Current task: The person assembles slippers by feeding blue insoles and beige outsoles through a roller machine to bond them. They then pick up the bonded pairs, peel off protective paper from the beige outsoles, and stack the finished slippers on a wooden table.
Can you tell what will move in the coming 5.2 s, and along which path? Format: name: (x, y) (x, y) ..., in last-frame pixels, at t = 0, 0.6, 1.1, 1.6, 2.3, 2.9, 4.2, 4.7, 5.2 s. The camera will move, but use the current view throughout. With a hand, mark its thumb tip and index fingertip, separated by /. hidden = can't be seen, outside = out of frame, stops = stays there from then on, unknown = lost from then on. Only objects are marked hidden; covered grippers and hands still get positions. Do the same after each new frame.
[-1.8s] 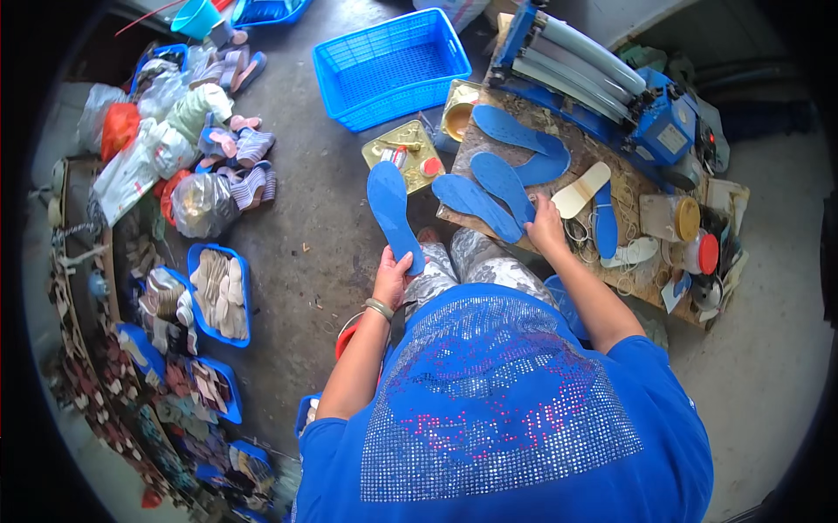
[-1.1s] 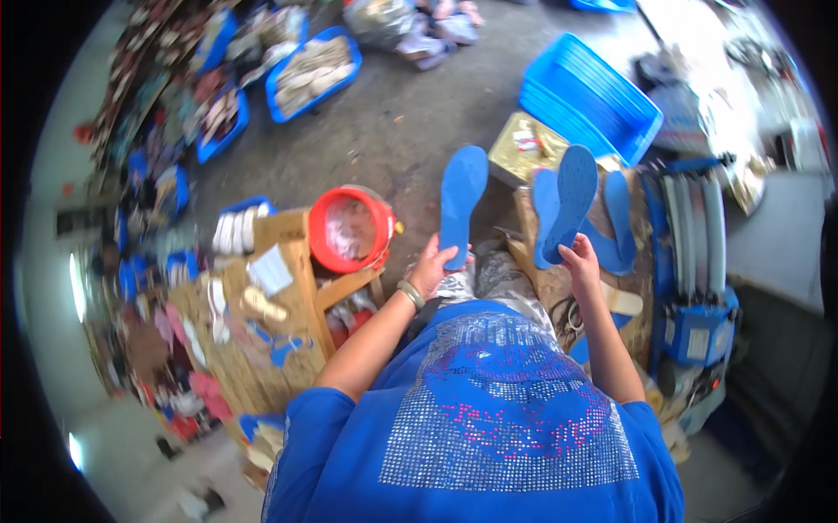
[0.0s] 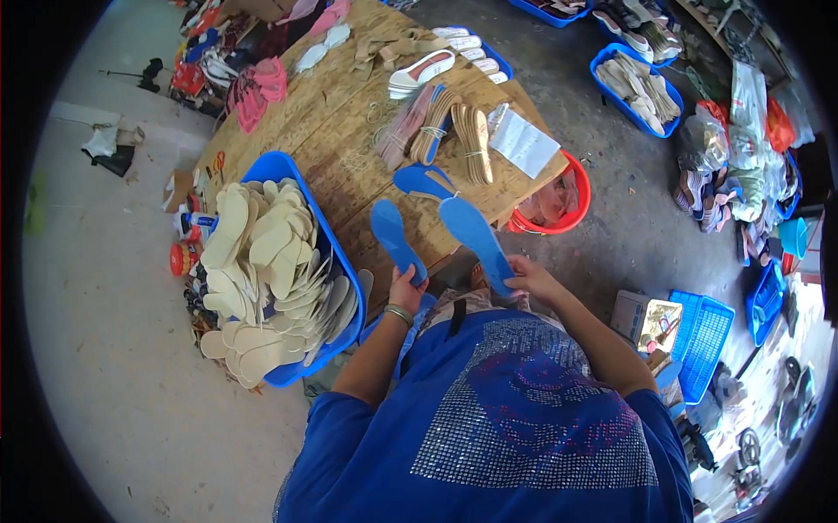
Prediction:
blue insole: (395, 241) (372, 242) stops
blue insole: (477, 242) (418, 216) (410, 217) stops
banded bundle of blue and beige soles: (424, 183) (424, 183) (425, 189) (459, 181) (477, 186) (482, 191) (542, 200) (609, 274) (542, 243)
left hand: (412, 265)/(409, 260) (398, 272)/(379, 270) (437, 250)/(428, 239) (464, 202)/(467, 196) (488, 234)/(469, 187) (476, 251)/(466, 199) (529, 225)/(536, 213) (595, 287)/(601, 279) (543, 255)/(544, 247)
right hand: (507, 283)/(501, 262) (457, 230)/(458, 218) (456, 225)/(447, 196) (507, 211)/(480, 200) (495, 225)/(498, 197) (494, 235)/(495, 203) (528, 262)/(554, 223) (572, 321)/(601, 297) (580, 319)/(593, 295)

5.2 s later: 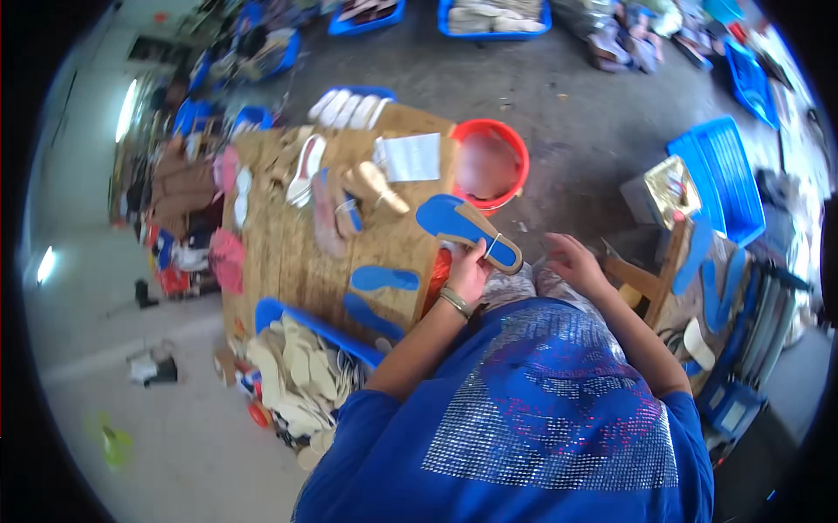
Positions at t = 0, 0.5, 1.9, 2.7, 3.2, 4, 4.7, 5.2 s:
blue insole: (694, 252) (694, 252) (685, 237) (687, 217) (655, 170) (444, 208) (288, 297) (277, 281)
blue insole: (732, 285) (732, 285) (732, 285) (731, 262) (660, 246) (517, 238) (347, 270) (329, 270)
blue insole: (711, 295) (711, 295) (711, 295) (711, 295) (711, 295) (722, 295) (431, 195) (428, 201)
banded bundle of blue and beige soles: (469, 231) (380, 243) (390, 243) stops
left hand: (480, 239)/(478, 231) (395, 237)/(404, 235) (671, 273)/(665, 268) (675, 247)/(663, 247) (651, 230)/(639, 203) (493, 242)/(476, 228) (334, 287)/(326, 286) (310, 278)/(305, 276)
right hand: (552, 266)/(548, 236) (550, 269)/(543, 251) (678, 266)/(676, 258) (719, 288)/(736, 281) (691, 262)/(708, 248) (732, 252)/(734, 250) (497, 194)/(491, 175) (479, 199)/(476, 185)

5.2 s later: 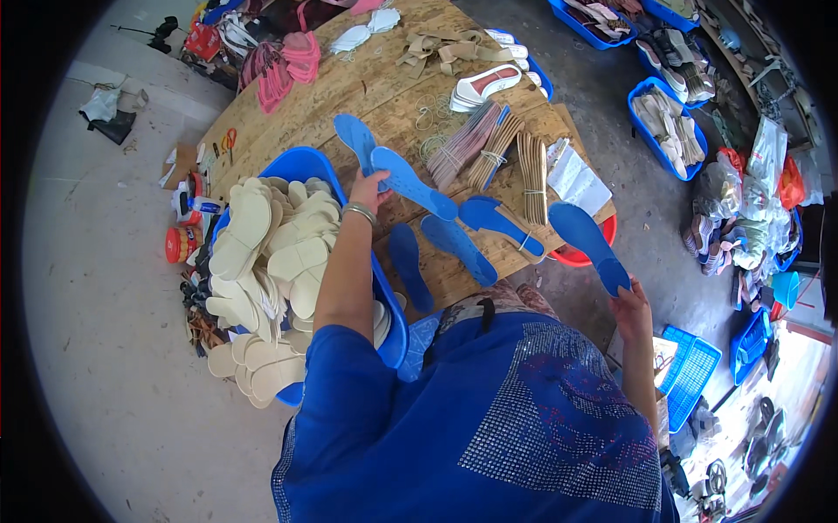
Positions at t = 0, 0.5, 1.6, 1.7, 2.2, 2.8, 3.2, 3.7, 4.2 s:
blue insole: (359, 144) (338, 133) (368, 195) stops
blue insole: (589, 246) (582, 239) (434, 169) (431, 166) (406, 131) stops
left hand: (388, 171)/(379, 163) (363, 156)/(350, 157) (417, 247)/(432, 256) (416, 253)/(431, 262) (396, 262)/(433, 267) (537, 257)/(542, 243) (501, 249)/(503, 250) (518, 275)/(521, 274) (587, 303)/(577, 323)
right hand: (623, 288)/(626, 275) (616, 287)/(621, 273) (468, 185)/(469, 173) (461, 180)/(463, 168) (455, 174)/(460, 161) (538, 219)/(526, 215) (509, 261)/(508, 247) (555, 293)/(554, 285) (601, 395)/(596, 399)

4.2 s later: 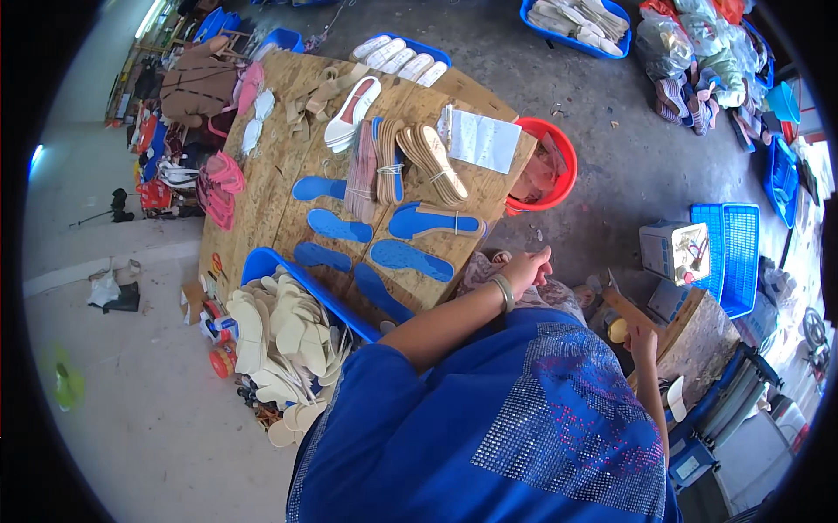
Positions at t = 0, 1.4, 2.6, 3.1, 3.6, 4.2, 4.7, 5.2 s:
stack of blue insoles: hidden (645, 415) (751, 357) (743, 350) (676, 325) (599, 305) (581, 297) (641, 272)
rubber band: hidden (653, 413) (750, 359) (743, 350) (680, 326) (606, 311) (610, 307) (667, 326)
left hand: (548, 248)/(549, 271) (690, 319)/(682, 322) (754, 358)/(738, 370) (747, 351)/(731, 361) (678, 312)/(670, 329) (595, 301)/(590, 311) (588, 287)/(583, 299) (649, 258)/(646, 271)
right hand: (628, 325)/(625, 330) (653, 417)/(657, 422) (735, 373)/(750, 369) (739, 360)/(745, 357) (677, 336)/(679, 331) (604, 319)/(605, 314) (609, 318)/(610, 311) (657, 342)/(662, 334)

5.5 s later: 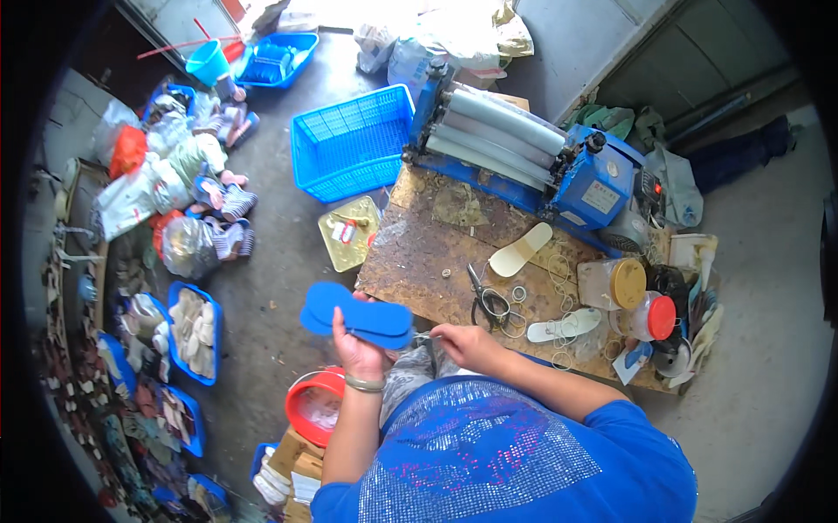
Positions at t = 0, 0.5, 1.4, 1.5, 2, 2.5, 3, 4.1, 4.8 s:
stack of blue insoles: (356, 316) (379, 252) (352, 244) (358, 244) (376, 241) (402, 224) (397, 230) (343, 259) (356, 246)
rubber band: (423, 336) (485, 325) (519, 291) (517, 290) hidden hidden hidden hidden hidden
blue insole: hidden hidden hidden hidden hidden (430, 207) (439, 206) (510, 125) (522, 69)
left hand: (338, 310)/(355, 297) (377, 240)/(388, 227) (356, 229)/(366, 239) (362, 229)/(372, 240) (380, 228)/(394, 238) (416, 215)/(423, 213) (408, 224)/(421, 224) (334, 256)/(359, 260) (349, 247)/(365, 242)
right hand: (439, 347)/(433, 338) (492, 314)/(489, 313) (523, 290)/(522, 284) (521, 290)/(521, 284) (491, 283)/(494, 284) (443, 262)/(436, 268) (445, 266)/(439, 263) (526, 104)/(528, 109) (549, 57)/(545, 52)

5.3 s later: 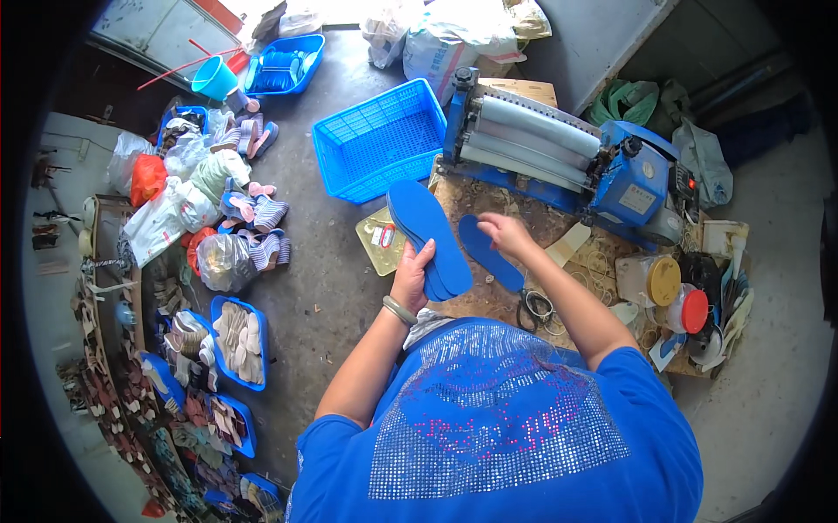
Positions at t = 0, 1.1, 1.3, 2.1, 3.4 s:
stack of blue insoles: (428, 239) (404, 263) (400, 269) (416, 250) (399, 264)
blue insole: hidden (545, 134) (549, 119) (471, 242) (458, 252)
left hand: (434, 240)/(432, 225) (406, 268)/(405, 255) (403, 274)/(401, 260) (421, 259)/(416, 243) (397, 272)/(401, 262)
right hand: (480, 230)/(479, 221) (569, 106)/(573, 102) (559, 99)/(563, 97) (481, 227)/(479, 214) (565, 104)/(571, 105)

